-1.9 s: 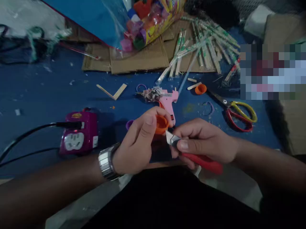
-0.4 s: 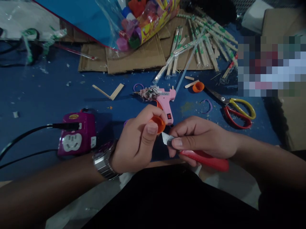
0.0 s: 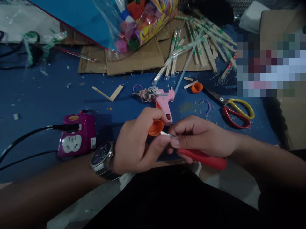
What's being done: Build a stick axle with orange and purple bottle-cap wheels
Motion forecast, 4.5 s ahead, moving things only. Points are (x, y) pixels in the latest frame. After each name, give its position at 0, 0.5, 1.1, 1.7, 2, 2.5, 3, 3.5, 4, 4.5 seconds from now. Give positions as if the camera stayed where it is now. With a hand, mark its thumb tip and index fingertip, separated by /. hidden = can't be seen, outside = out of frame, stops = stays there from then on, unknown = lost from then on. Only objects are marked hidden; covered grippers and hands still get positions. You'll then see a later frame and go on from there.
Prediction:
orange bottle cap: (156, 127) (162, 135) (153, 126) (166, 134) (169, 126) (165, 115) (165, 117) (165, 121) (163, 122) (164, 128)
red utility knife: (194, 154) (181, 147) (184, 141) (188, 124) (192, 120) (194, 118) (192, 121) (192, 128) (190, 133) (190, 135)
left hand: (175, 139)/(171, 124) (194, 161)/(170, 131) (175, 136)/(165, 123) (171, 142)/(170, 126) (179, 136)/(170, 118) (170, 124)/(168, 107) (165, 123)/(164, 104) (179, 135)/(175, 107) (171, 119)/(170, 126) (172, 119)/(168, 134)
right hand: (165, 148)/(171, 153) (170, 154)/(184, 163) (167, 146)/(184, 153) (166, 134)/(172, 129) (170, 123)/(174, 120) (174, 116)/(176, 115) (170, 118)/(175, 118) (171, 125)/(177, 126) (167, 134)/(176, 134) (168, 144)/(182, 141)

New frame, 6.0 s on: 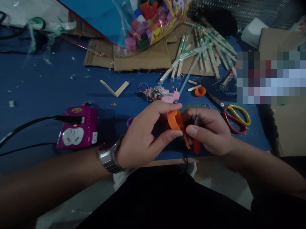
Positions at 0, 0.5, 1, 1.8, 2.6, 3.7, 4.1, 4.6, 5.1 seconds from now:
orange bottle cap: (175, 121) (173, 125) (174, 131) (173, 126) (173, 131) (173, 138) (172, 132) (170, 143) (185, 166)
red utility knife: (197, 134) (195, 134) (203, 138) (194, 131) (196, 134) (202, 139) (198, 133) (207, 143) (216, 116)
thin orange plastic strip: (186, 140) (186, 138) (186, 144) hidden (193, 154) (188, 147) (202, 153) (211, 161) (211, 112)
left hand: (182, 132)/(186, 110) (180, 130)/(178, 124) (175, 122)/(172, 146) (189, 139)/(179, 124) (184, 145)/(181, 129) (187, 153)/(181, 144) (184, 141)/(177, 136) (183, 154)/(174, 151) (192, 175)/(191, 157)
right hand: (179, 132)/(185, 133) (175, 137)/(189, 141) (182, 150)/(195, 154) (177, 137)/(192, 142) (179, 146)/(191, 146) (183, 150)/(192, 156) (178, 141)/(184, 141) (186, 158)/(197, 160) (190, 92)/(192, 96)

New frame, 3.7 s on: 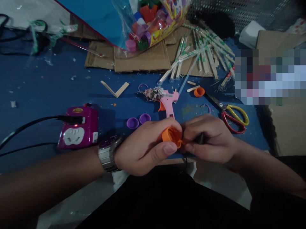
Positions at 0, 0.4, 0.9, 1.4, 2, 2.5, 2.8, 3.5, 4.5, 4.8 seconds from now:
orange bottle cap: (172, 137) (171, 131) (169, 141) (185, 162) (168, 139) (132, 105) (127, 106) hidden (124, 105) (124, 105)
orange bottle cap: (199, 92) (199, 92) (199, 92) (199, 92) (199, 92) (199, 92) (212, 99) hidden hidden (143, 91)
red utility knife: (200, 139) (196, 133) (205, 142) (214, 115) (149, 38) (207, 80) (204, 88) (206, 102) (192, 106) (191, 104)
thin orange plastic strip: (187, 146) (201, 152) (210, 160) (209, 112) (137, 70) (136, 80) stops
left hand: (185, 151)/(180, 143) (183, 140)/(177, 136) (182, 152)/(174, 150) (191, 175)/(190, 156) (172, 145)/(170, 129) (136, 110)/(137, 100) (130, 112)/(131, 104) (161, 120)/(160, 97) (162, 117)/(162, 96) (161, 114)/(162, 91)
right hand: (182, 149)/(191, 155) (177, 140)/(183, 140) (185, 157)/(195, 158) (189, 92)/(191, 97) (136, 47)/(146, 47) (196, 88)/(197, 86) (197, 95)/(200, 92) (185, 105)/(181, 101) (179, 113)/(180, 105) (179, 112)/(181, 109)

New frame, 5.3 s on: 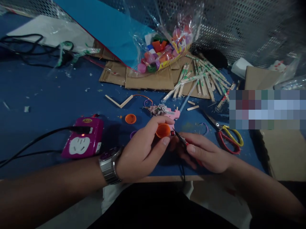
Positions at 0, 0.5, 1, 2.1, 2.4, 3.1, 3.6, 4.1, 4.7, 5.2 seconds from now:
orange bottle cap: (163, 131) (163, 136) (161, 146) (168, 147) (167, 147) (165, 148) (161, 148) hidden hidden (166, 148)
red utility knife: (187, 145) (185, 149) (185, 158) stops
left hand: (168, 138)/(173, 123) (168, 145)/(173, 132) (182, 159)/(169, 146) (178, 157)/(171, 150) (181, 158)/(171, 146) (178, 155)/(167, 148) (180, 152)/(167, 146) (179, 153)/(170, 150) (177, 153)/(171, 145) (175, 153)/(167, 149)
right hand: (185, 148)/(176, 153) (183, 153)/(180, 160) (178, 171)/(179, 169) (178, 170)/(174, 170) (179, 169)/(173, 169) (177, 171)/(168, 166) (179, 172)/(175, 168) (177, 171)/(168, 166) (176, 169)/(168, 164) (177, 172)/(166, 164)

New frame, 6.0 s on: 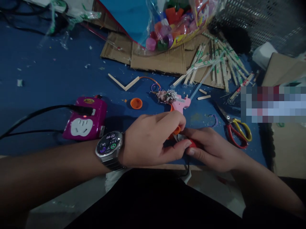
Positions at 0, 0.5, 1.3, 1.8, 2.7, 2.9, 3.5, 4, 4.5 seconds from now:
red utility knife: (192, 143) (192, 140) (193, 136) (194, 143) (195, 144) (192, 142) (193, 140) (192, 140) (195, 140)
left hand: (187, 140)/(181, 131) (183, 136)/(180, 129) (183, 136)/(182, 125) (190, 145)/(184, 128) (198, 154)/(182, 135) (194, 149)/(180, 134) (194, 145)/(178, 132) (190, 141)/(179, 134) (198, 149)/(178, 131)
right hand: (183, 154)/(177, 147) (180, 147)/(179, 140) (182, 140)/(183, 137) (186, 155)/(188, 151) (190, 157)/(186, 153) (183, 151)/(184, 148) (183, 149)/(176, 138) (183, 151)/(177, 140) (186, 149)/(177, 136)

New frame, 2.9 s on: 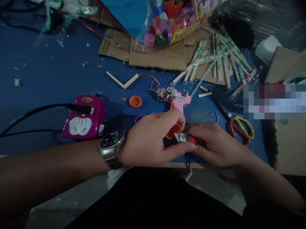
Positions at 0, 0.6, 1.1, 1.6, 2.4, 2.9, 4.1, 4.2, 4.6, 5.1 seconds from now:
orange bottle cap: (174, 131) (172, 131) (172, 131) (171, 128) (176, 120) (175, 118) stops
red utility knife: (193, 140) (194, 138) (193, 138) (196, 138) (197, 135) (198, 134) (196, 133) (195, 133) (194, 132) (194, 131)
left hand: (195, 147)/(180, 132) (194, 143)/(178, 131) (191, 139)/(179, 132) (199, 147)/(178, 129) (187, 109)/(183, 125) (182, 97)/(178, 116) (171, 109)/(180, 115) (171, 111)/(181, 113) (187, 138)/(184, 111) (193, 139)/(182, 111)
right hand: (184, 150)/(185, 146) (184, 147)/(176, 136) (184, 149)/(177, 139) (187, 148)/(178, 135) (189, 146)/(180, 132) (191, 144)/(181, 130) (189, 143)/(180, 131) (188, 143)/(179, 129) (185, 141)/(180, 126) (184, 140)/(180, 125)

